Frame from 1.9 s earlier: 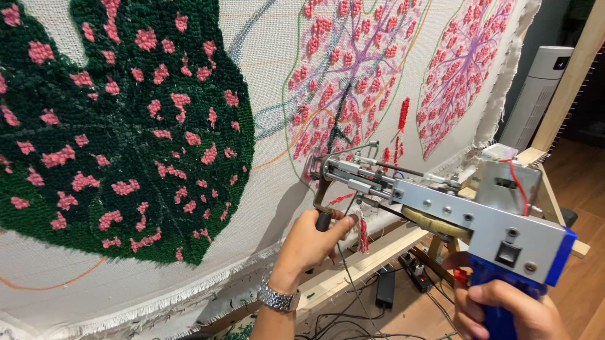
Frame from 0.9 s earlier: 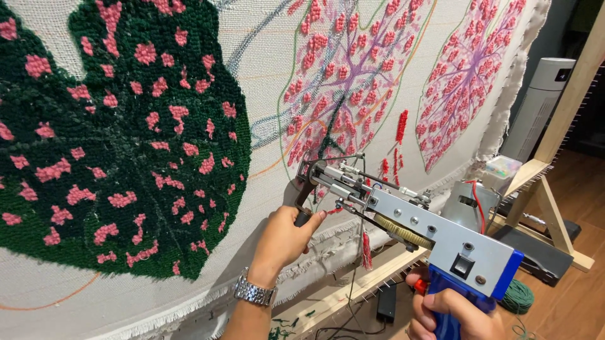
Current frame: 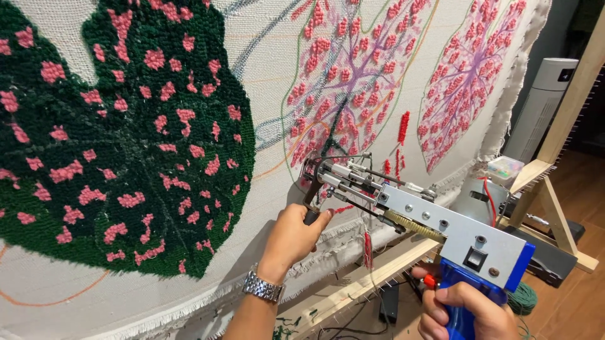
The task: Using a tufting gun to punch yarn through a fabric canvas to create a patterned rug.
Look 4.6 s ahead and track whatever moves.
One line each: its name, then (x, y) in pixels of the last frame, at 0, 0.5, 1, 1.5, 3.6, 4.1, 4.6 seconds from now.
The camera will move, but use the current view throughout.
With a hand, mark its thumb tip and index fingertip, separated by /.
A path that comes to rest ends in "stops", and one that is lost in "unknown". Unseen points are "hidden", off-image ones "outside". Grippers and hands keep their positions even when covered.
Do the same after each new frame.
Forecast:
silver and blue tufting gun: (438, 223) (445, 226) (449, 227) (451, 227) (533, 262) (515, 251) (481, 232)
left hand: (331, 214)/(317, 232) (333, 216)/(317, 239) (338, 219)/(321, 240) (337, 218)/(323, 242) (401, 237)/(391, 248) (388, 235)/(382, 245) (360, 231)/(351, 249)
right hand: (445, 296)/(418, 275) (451, 301)/(422, 279) (459, 302)/(431, 284) (464, 307)/(435, 288) unknown

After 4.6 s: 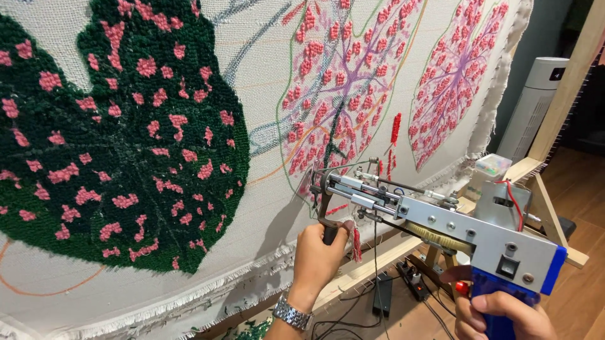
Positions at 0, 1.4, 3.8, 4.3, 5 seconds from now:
silver and blue tufting gun: (459, 227) (442, 207) hidden hidden (566, 160)
left hand: (345, 226)/(337, 244) (337, 199)/(324, 218) (339, 164)/(323, 156) (322, 159)/(317, 157) (310, 162)/(304, 163)
right hand: (483, 302)/(450, 277) (452, 277)/(427, 265) unknown

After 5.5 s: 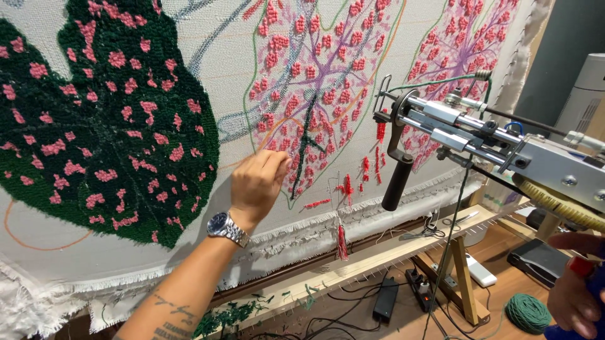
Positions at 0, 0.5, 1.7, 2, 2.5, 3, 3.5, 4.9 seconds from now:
silver and blue tufting gun: (546, 170) (511, 202) (562, 174) (562, 176) (469, 210) (448, 229) (431, 224) (360, 216)
left hand: (292, 162)/(286, 160) (387, 217)/(386, 188) (486, 288)/(486, 281) (483, 281)/(474, 268) (372, 218)/(366, 214) (348, 216)/(359, 225) (317, 227)/(326, 233) (265, 192)/(258, 204)

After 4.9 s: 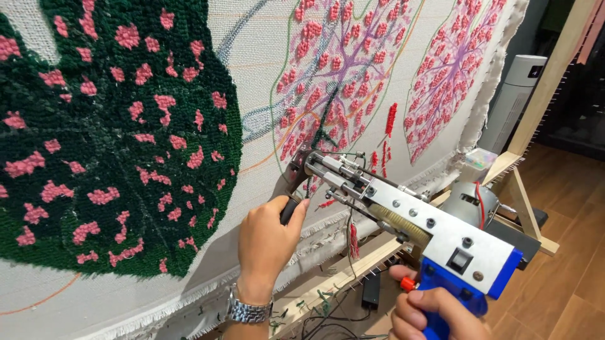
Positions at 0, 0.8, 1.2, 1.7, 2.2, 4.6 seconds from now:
silver and blue tufting gun: (421, 219) (429, 210) (438, 200) (451, 190) (511, 189) (543, 168)
left hand: (306, 201)/(291, 215) (313, 196)/(299, 211) (320, 189)/(306, 203) (332, 182)/(317, 198) (341, 179)/(329, 173) (350, 130)/(339, 130)
right hand: (418, 299)/(395, 276) (430, 289)/(409, 270) (438, 279)/(415, 262) (458, 271)/(430, 255) (520, 273)/(499, 267) outside/(560, 221)

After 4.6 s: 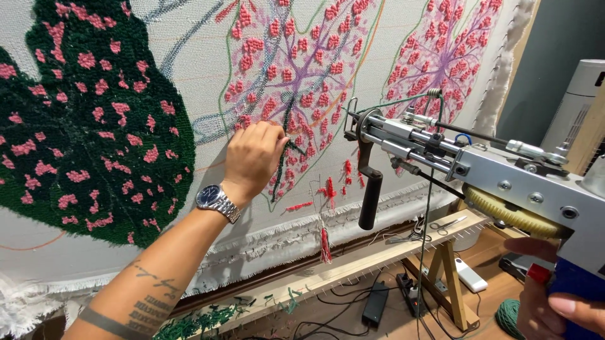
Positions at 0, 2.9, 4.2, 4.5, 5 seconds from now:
silver and blue tufting gun: (525, 189) (458, 226) (465, 210) (483, 204) (461, 202)
left hand: (287, 139)/(279, 139) (369, 224)/(380, 235) (360, 221)/(365, 216) (366, 219)/(360, 220) (362, 214)/(356, 215)

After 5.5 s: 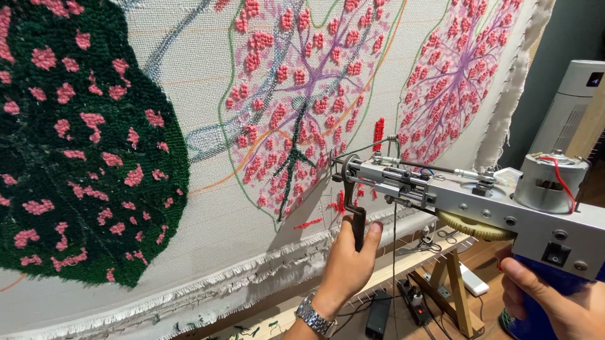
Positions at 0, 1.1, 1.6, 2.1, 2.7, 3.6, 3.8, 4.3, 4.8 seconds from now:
silver and blue tufting gun: (482, 208) (425, 217) (423, 217) (438, 218) (436, 209) (440, 202) (440, 201) (445, 200) (438, 174)
left hand: (376, 227)/(364, 225) (337, 203)/(345, 214) (337, 201)/(345, 216) (340, 200)/(346, 213) (341, 197)/(348, 206) (341, 193)/(349, 205) (343, 193)/(350, 203) (347, 197)/(350, 200) (458, 300)/(455, 281)
right hand: (504, 264)/(510, 258) (426, 271)/(435, 256) unknown

